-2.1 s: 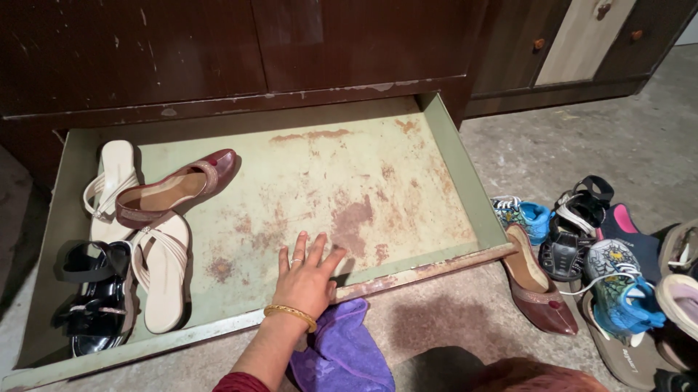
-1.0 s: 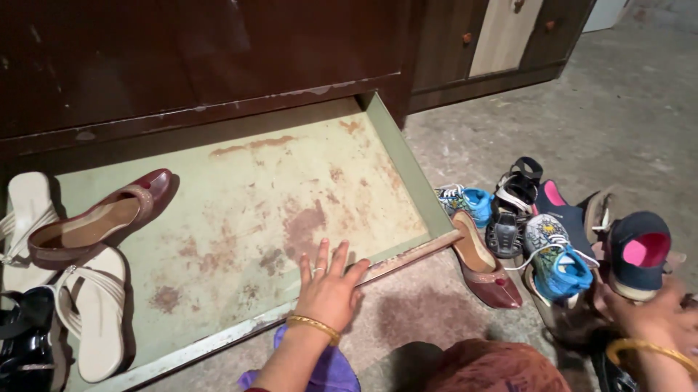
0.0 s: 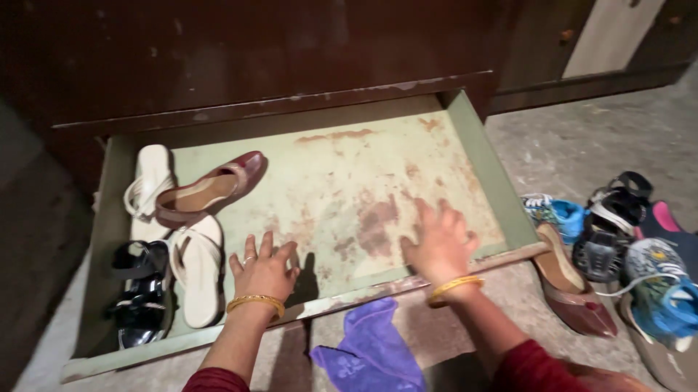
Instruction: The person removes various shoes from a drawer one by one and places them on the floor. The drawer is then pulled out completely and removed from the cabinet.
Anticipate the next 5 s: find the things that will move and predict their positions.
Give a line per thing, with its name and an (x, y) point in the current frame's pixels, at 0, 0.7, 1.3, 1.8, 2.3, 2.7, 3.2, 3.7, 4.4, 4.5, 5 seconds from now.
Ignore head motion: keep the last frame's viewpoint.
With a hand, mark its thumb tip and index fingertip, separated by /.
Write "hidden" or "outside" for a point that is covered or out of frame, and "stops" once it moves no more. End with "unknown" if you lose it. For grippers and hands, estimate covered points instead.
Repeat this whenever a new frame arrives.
cream flip-flop: (200, 270) (190, 253) (202, 254) (297, 235) (434, 198) (580, 256) (622, 323) (611, 303) stops
maroon pointed flat shoe: (212, 189) (212, 189) (212, 189) (212, 189) (212, 189) (212, 189) (212, 189) (212, 189) (212, 189) (212, 189) (265, 241)
left hand: (295, 273)/(292, 245) (218, 281)/(187, 263) (238, 276)/(208, 256) (322, 258)/(278, 230) (454, 255)/(420, 208) (553, 304)/(534, 245) (580, 335)/(570, 286) (566, 333)/(560, 289) (376, 286)/(366, 249) (346, 280)/(335, 248) (297, 274)/(278, 244)
right hand: (403, 243)/(422, 201) (257, 280)/(254, 236) (259, 273)/(263, 236) (312, 237)/(316, 236) (447, 217)/(458, 199) (599, 273)/(594, 254) (642, 346)/(639, 334) (654, 345)/(683, 323) (450, 247)/(471, 213) (422, 250)/(440, 215) (342, 263)/(355, 228)

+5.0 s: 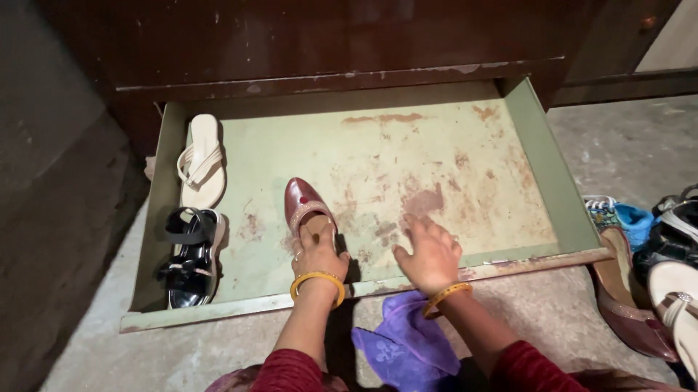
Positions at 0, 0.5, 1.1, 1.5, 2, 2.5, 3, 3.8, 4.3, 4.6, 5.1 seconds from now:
maroon pointed flat shoe: (310, 220) (311, 228) (315, 226) (352, 201) (419, 197) (552, 205) outside outside outside outside hidden
left hand: (346, 256)/(328, 225) (323, 253)/(313, 231) (314, 246)/(307, 238) (350, 218)/(335, 202) (406, 220)/(399, 195) (486, 271)/(482, 223) (615, 314)/(627, 262) outside (684, 351)/(690, 304) (603, 317)/(608, 272) (442, 272)/(439, 232)
right hand: (396, 250)/(410, 215) (358, 257)/(362, 228) (363, 258)/(371, 235) (371, 239)/(394, 216) (438, 223)/(432, 218) (577, 229)/(573, 221) outside outside outside (674, 287)/outside (500, 237)/(519, 201)

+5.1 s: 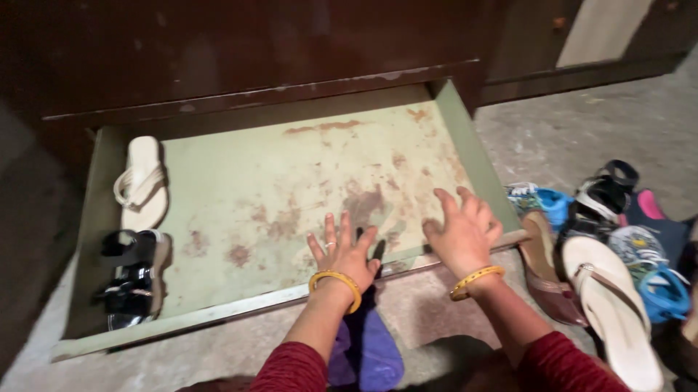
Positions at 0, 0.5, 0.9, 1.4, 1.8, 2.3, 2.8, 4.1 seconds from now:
black sandal with white sole: (134, 279) (134, 279) (134, 279) (140, 268) (141, 268) (166, 255) (276, 235) (495, 224)
left hand: (377, 265)/(373, 228) (252, 262)/(242, 232) (183, 270)/(172, 241) (155, 299)/(132, 273) (150, 303)/(129, 279) (155, 283)/(142, 271) (240, 262)/(235, 250) (429, 271)/(431, 219)
right hand: (426, 227)/(439, 192) (306, 239)/(308, 204) (252, 248)/(250, 213) (241, 256)/(242, 220) (247, 254)/(248, 220) (261, 254)/(262, 222) (273, 250)/(289, 190) (505, 241)/(546, 214)

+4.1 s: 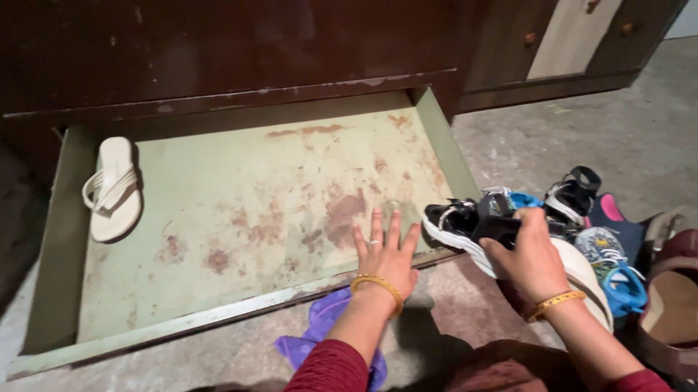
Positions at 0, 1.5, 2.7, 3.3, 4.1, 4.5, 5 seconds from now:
black sandal with white sole: (474, 226) (653, 240) (618, 235) stops
cream flip-flop: (113, 189) (113, 189) (113, 189) (113, 189) (113, 189) (119, 187) (166, 211)
left hand: (412, 273)/(414, 223) (508, 283)/(528, 253) (331, 271)/(330, 227) (205, 245)/(183, 208) (148, 222)/(129, 186) (135, 213)/(123, 201) (173, 221)/(185, 213)
right hand: (484, 243)/(520, 216) (642, 250)/(689, 252) (432, 209)/(459, 174) (315, 244)/(319, 211) (285, 236)/(292, 206) (279, 230)/(286, 200) (288, 229)/(295, 198)

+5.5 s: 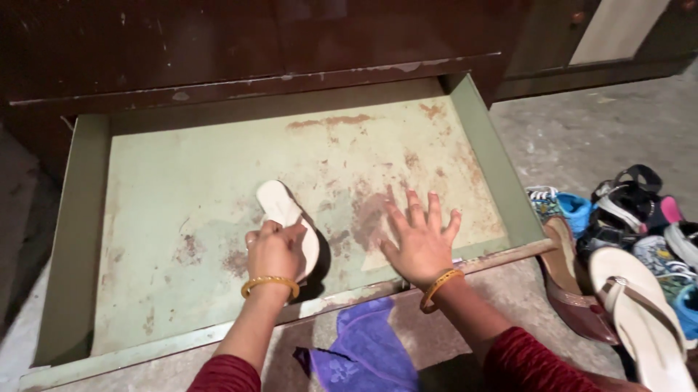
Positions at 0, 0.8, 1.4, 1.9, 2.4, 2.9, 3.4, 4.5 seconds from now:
black sandal with white sole: (685, 246) (685, 246) (685, 246) (685, 246) (685, 246) (685, 246) outside outside
cream flip-flop: (288, 226) (380, 251) (407, 242) (496, 216) (636, 218) (632, 230) stops
left hand: (296, 239)/(302, 231) (375, 282)/(395, 267) (414, 277)/(415, 240) (417, 255)/(401, 210) (426, 260)/(413, 220) (469, 261)/(457, 220) (591, 276)/(596, 231) outside
right hand: (381, 244)/(390, 204) (409, 221)/(410, 204) (419, 226)/(408, 214) (522, 200)/(513, 198) (670, 211)/(670, 211) (650, 222)/(681, 207) outside outside

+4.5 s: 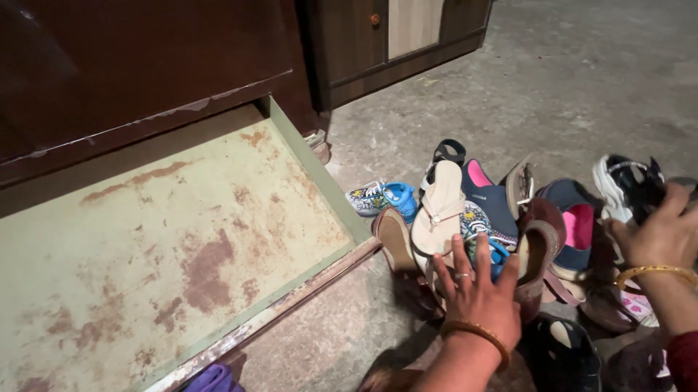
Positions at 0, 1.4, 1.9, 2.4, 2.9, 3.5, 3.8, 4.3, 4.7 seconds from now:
maroon pointed flat shoe: (537, 256) (587, 252) (609, 281) (487, 340) stops
black sandal with white sole: (638, 198) hidden (617, 262) (617, 262) hidden hidden hidden hidden hidden
pale green metal drawer: (125, 281) (125, 281) (125, 281) (125, 281) (125, 281) (125, 281) (125, 281) (125, 281) (114, 295)
left hand: (513, 305)/(514, 254) (487, 317)/(482, 275) (430, 306)/(421, 280) (335, 307)/(331, 271) (168, 379)/(139, 330) outside outside outside outside
right hand: (610, 225)/(666, 197) (532, 310)/(543, 294) (524, 282)/(531, 272) (478, 281)/(505, 249) (252, 341)/(247, 270) (268, 344)/(270, 270) (256, 356)/(257, 299) (269, 336)/(274, 309) (266, 338)/(266, 309)

